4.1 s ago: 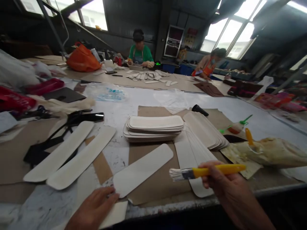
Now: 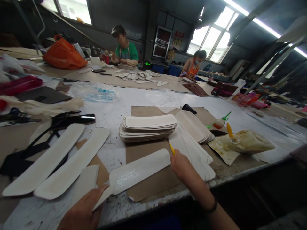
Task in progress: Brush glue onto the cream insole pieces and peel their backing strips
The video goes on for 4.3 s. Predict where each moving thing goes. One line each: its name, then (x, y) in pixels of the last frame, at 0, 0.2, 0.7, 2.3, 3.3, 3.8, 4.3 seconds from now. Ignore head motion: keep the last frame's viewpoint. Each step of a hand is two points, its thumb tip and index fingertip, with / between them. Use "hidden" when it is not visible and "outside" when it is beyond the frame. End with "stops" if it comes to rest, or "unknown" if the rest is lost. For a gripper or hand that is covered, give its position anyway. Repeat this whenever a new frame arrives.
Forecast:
yellow-handled glue brush: (176, 157) (173, 158) (162, 183) (166, 191) (155, 197) (161, 188) (144, 170)
bunch of cream backing strips: (92, 190) (93, 187) (99, 209) (130, 203) (120, 206) (111, 218) (104, 228)
cream insole piece: (140, 170) (140, 170) (147, 176) stops
left hand: (99, 200)/(109, 186) (103, 192)/(109, 184) (118, 199)/(119, 207) unknown
right hand: (172, 154)/(171, 156) (172, 157)/(170, 160) (147, 181)/(149, 186) (147, 181)/(155, 187) (132, 189)/(138, 193) (145, 186)/(147, 193) (133, 182)/(139, 182)

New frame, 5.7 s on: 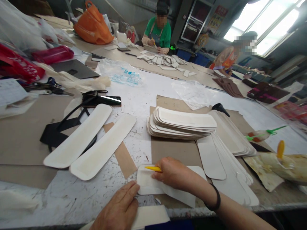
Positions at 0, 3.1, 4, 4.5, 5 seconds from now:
yellow-handled glue brush: (166, 171) (192, 211) (197, 195) stops
bunch of cream backing strips: (141, 217) (148, 227) (148, 189) (120, 184) (105, 184)
single cream backing strip: (175, 192) (163, 205) (164, 186) (134, 177) hidden
left hand: (127, 210)/(137, 203) (154, 217)/outside (157, 180)/(149, 192) (127, 178)/(115, 189) (120, 198)/(110, 184)
right hand: (155, 176)/(159, 178) (181, 203)/(178, 201) (187, 185)/(178, 170) stops

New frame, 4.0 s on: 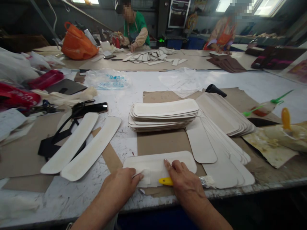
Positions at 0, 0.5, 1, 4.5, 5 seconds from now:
yellow-handled glue brush: (186, 182) (186, 182) (185, 182) (238, 139) (231, 139)
bunch of cream backing strips: (132, 182) (103, 181) (87, 182) hidden hidden
single cream backing strip: (150, 177) (117, 173) hidden hidden hidden
cream insole piece: (160, 167) (160, 166) (159, 166) (150, 149) (150, 149)
fanned stack of cream insoles: (225, 157) (225, 157) (225, 157) (225, 157) (225, 163)
cream insole piece: (201, 142) (201, 142) (201, 142) (206, 137) (206, 139)
left hand: (140, 172)/(135, 184) (107, 174)/(100, 185) (100, 192)/(95, 182) unknown
right hand: (177, 174)/(166, 160) (176, 172)/(166, 160) (177, 172)/(166, 160) (207, 138)/(225, 139) (207, 140)/(213, 143)

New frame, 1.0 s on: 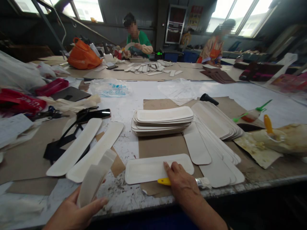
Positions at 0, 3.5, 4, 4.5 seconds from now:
yellow-handled glue brush: (184, 183) (229, 142) (223, 142) (238, 154)
bunch of cream backing strips: (94, 182) hidden hidden (134, 152)
cream insole piece: (159, 169) (151, 153) stops
fanned stack of cream insoles: (218, 158) (218, 158) (218, 163) (231, 171)
cream insole piece: (197, 144) (202, 141) (202, 142) (215, 145)
right hand: (176, 174)/(166, 163) (203, 141)/(218, 142) (202, 143)/(208, 145) (222, 151)/(227, 151)

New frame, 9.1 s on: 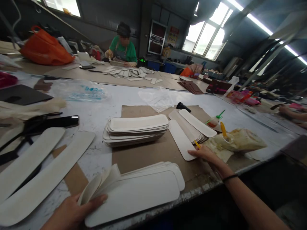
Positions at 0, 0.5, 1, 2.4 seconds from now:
yellow-handled glue brush: (205, 157) (258, 186) (191, 179) (207, 167)
bunch of cream backing strips: (98, 187) (92, 191) (84, 197) (87, 194)
cream insole piece: (182, 139) (218, 152) (145, 192) (138, 191)
right hand: (188, 150)/(196, 151) (235, 167)/(237, 168) (171, 180)/(180, 185) (201, 154)/(186, 156)

